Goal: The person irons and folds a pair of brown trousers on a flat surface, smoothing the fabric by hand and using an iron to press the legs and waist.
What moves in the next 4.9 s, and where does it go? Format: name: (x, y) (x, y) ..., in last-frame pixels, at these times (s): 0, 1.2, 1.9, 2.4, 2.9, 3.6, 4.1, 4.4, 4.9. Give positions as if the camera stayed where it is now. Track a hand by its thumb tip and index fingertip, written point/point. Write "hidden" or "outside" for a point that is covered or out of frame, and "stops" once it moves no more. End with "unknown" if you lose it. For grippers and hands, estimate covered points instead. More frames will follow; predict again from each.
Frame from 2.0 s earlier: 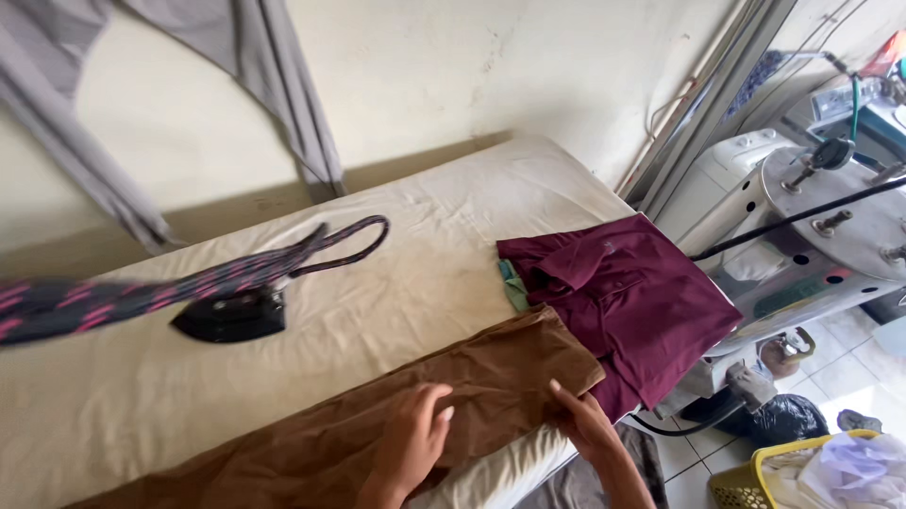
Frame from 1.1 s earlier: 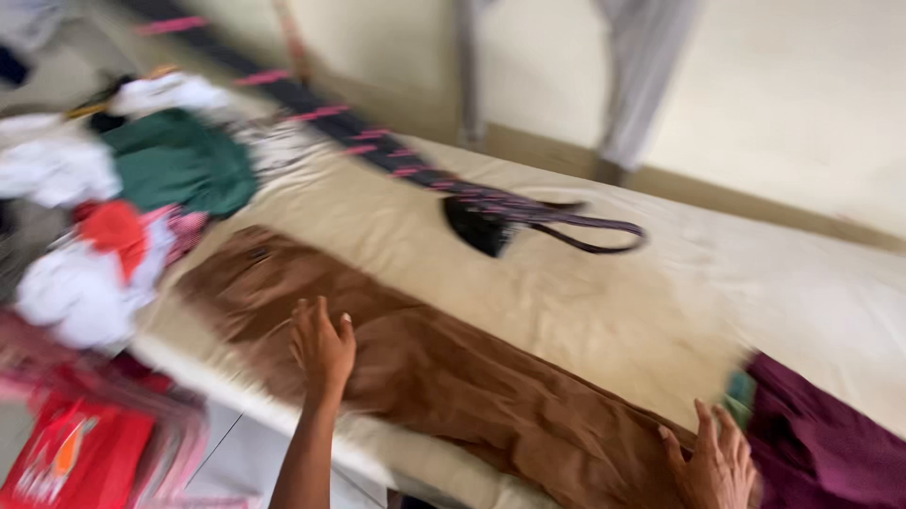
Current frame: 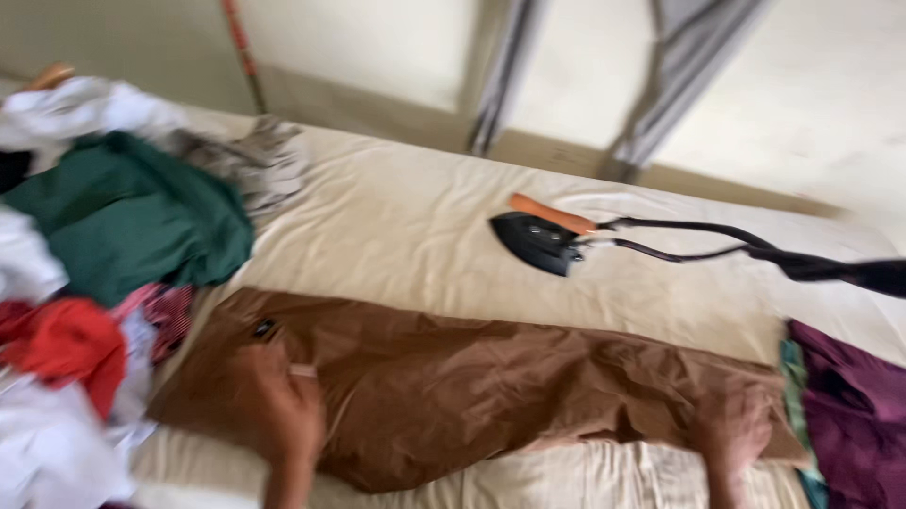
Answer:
brown trousers: (453, 389) (590, 369) (595, 364) (523, 381) (517, 389) (529, 383) (556, 372) (531, 381) (516, 386)
left hand: (293, 374)/(285, 348) (740, 377)/(736, 364) (802, 381)/(802, 365) (493, 454)/(506, 426) outside/(436, 454) (554, 335)/(558, 320) (627, 403)/(609, 349) (473, 380)/(446, 342) (585, 421)/(580, 378)
right hand: (702, 388)/(743, 376) (767, 410)/(792, 397) (786, 430)/(800, 444) (807, 435)/(813, 444) (807, 437)/(818, 444) (770, 364)/(774, 351) (753, 409)/(760, 371) (746, 409)/(756, 369) (682, 429)/(678, 385)

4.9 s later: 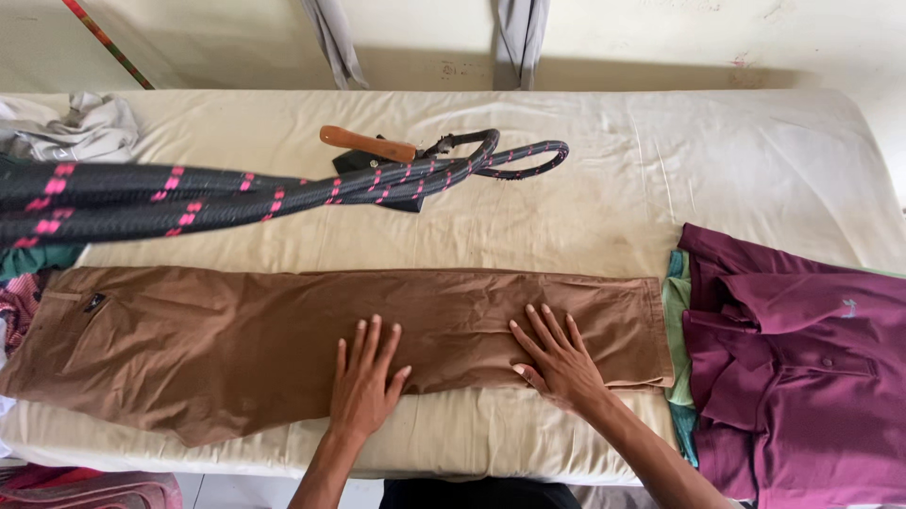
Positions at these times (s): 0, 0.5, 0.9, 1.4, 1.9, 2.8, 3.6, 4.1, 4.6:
brown trousers: (311, 344) (309, 346) (320, 350) (344, 341) (441, 327) (442, 328) (349, 346) (336, 348) (330, 343)
left hand: (409, 369)/(397, 326) (446, 390)/(451, 377) (443, 380)/(451, 381) (535, 347)/(545, 336) (644, 287)/(639, 288) (655, 285)/(642, 283) (242, 421)/(208, 480) (219, 419)/(228, 436) (190, 427)/(207, 433)
right hand: (514, 368)/(510, 322) (568, 395)/(558, 377) (568, 388)/(564, 377) (664, 387)/(671, 394) (654, 394)/(652, 403) (667, 389)/(660, 400) (665, 288)/(657, 280) (679, 403)/(689, 411) (663, 390)/(666, 385)

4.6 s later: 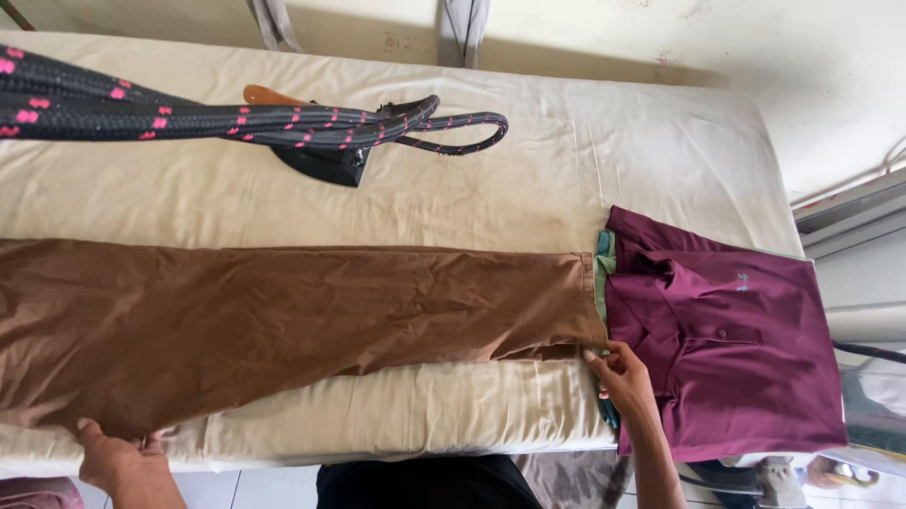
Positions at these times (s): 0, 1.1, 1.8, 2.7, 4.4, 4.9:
left hand: (82, 416)/(106, 422) (150, 418)/(131, 434) (264, 257)/(268, 252) (402, 336)/(379, 285) (379, 397)/(387, 382) unknown
right hand: (589, 354)/(592, 349) (614, 328)/(615, 335) (596, 263)/(603, 267) (510, 314)/(529, 272) (475, 339)/(467, 297) (264, 215)/(262, 207)

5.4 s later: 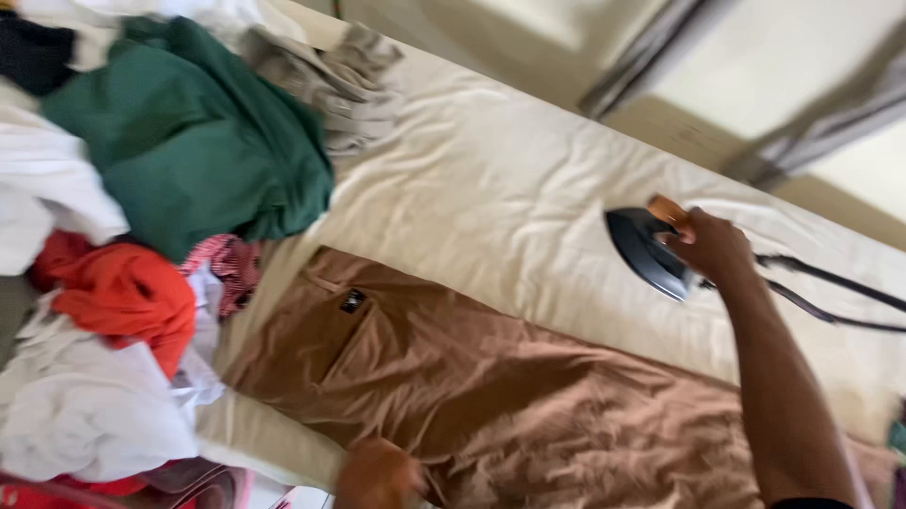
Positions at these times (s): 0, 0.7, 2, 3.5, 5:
black steam iron with wooden handle: (654, 247) (386, 313) (360, 302) (305, 375) (335, 315)
right hand: (664, 237)/(683, 222) (409, 302)/(419, 290) (364, 286)/(373, 288) (308, 355)/(315, 342) (342, 290)/(350, 282)

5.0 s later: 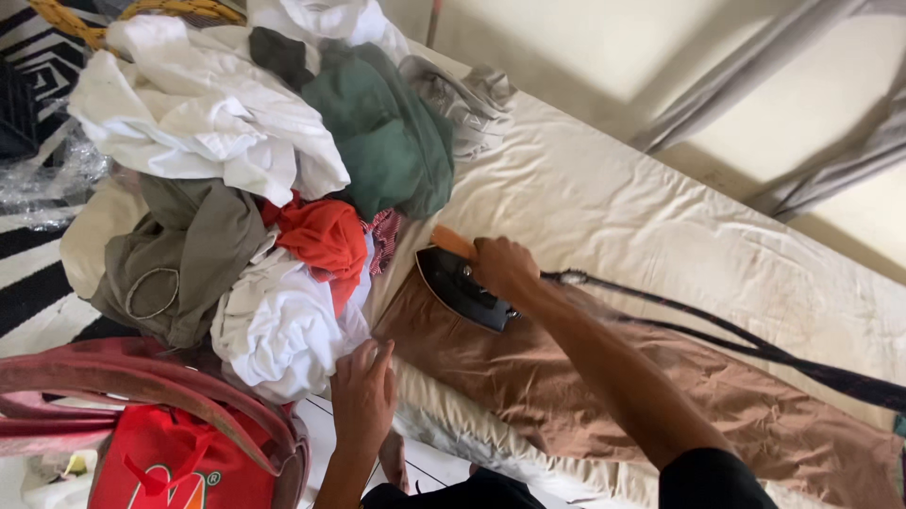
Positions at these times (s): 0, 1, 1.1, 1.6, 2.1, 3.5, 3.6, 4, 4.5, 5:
black steam iron with wooden handle: (463, 280) (439, 308) (442, 321) (523, 286) (515, 295) (580, 340) (589, 323) (619, 314) (654, 358) (586, 369)
left hand: (388, 368)/(391, 339) (350, 413)/(350, 408) (346, 415)/(342, 408) (396, 329)/(387, 324) (383, 340)/(382, 324) (395, 368)/(393, 332) (396, 368)/(394, 331) (419, 398)/(416, 364) (432, 385)/(448, 351) (442, 427)/(431, 406)
right hand: (481, 255)/(483, 251) (451, 289)/(458, 280) (459, 301)/(461, 291) (542, 275)/(542, 274) (532, 269)/(532, 265) (600, 331)/(595, 319) (605, 317)/(605, 319) (634, 309)/(627, 306) (672, 343)/(664, 336) (599, 358)/(602, 353)

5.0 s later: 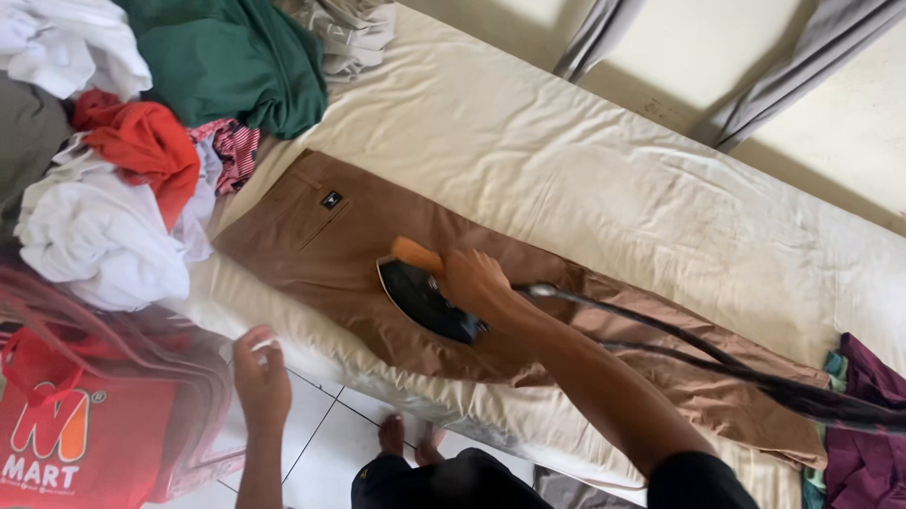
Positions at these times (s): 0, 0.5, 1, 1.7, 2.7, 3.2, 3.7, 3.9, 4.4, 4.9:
black steam iron with wooden handle: (429, 294) (391, 312) (346, 317) (432, 321) (556, 306) (611, 364) (683, 387) (717, 364) (778, 423) (776, 401)
left hand: (270, 351)/(266, 332) (286, 413)/(281, 401) (220, 380)/(212, 379) (221, 278)/(225, 255) (284, 385)/(263, 369) (367, 437)/(343, 427) (413, 478)/(392, 466) (426, 469)/(404, 454) (421, 459)/(401, 445) (421, 462)/(405, 445)
right hand: (441, 282)/(450, 279) (406, 292)/(413, 284) (360, 293)/(368, 284) (445, 310)/(451, 305) (572, 302)/(569, 285) (635, 344)/(627, 334) (709, 373)/(701, 365) (735, 360)/(732, 355) (804, 415)/(791, 395) (796, 397)/(811, 386)

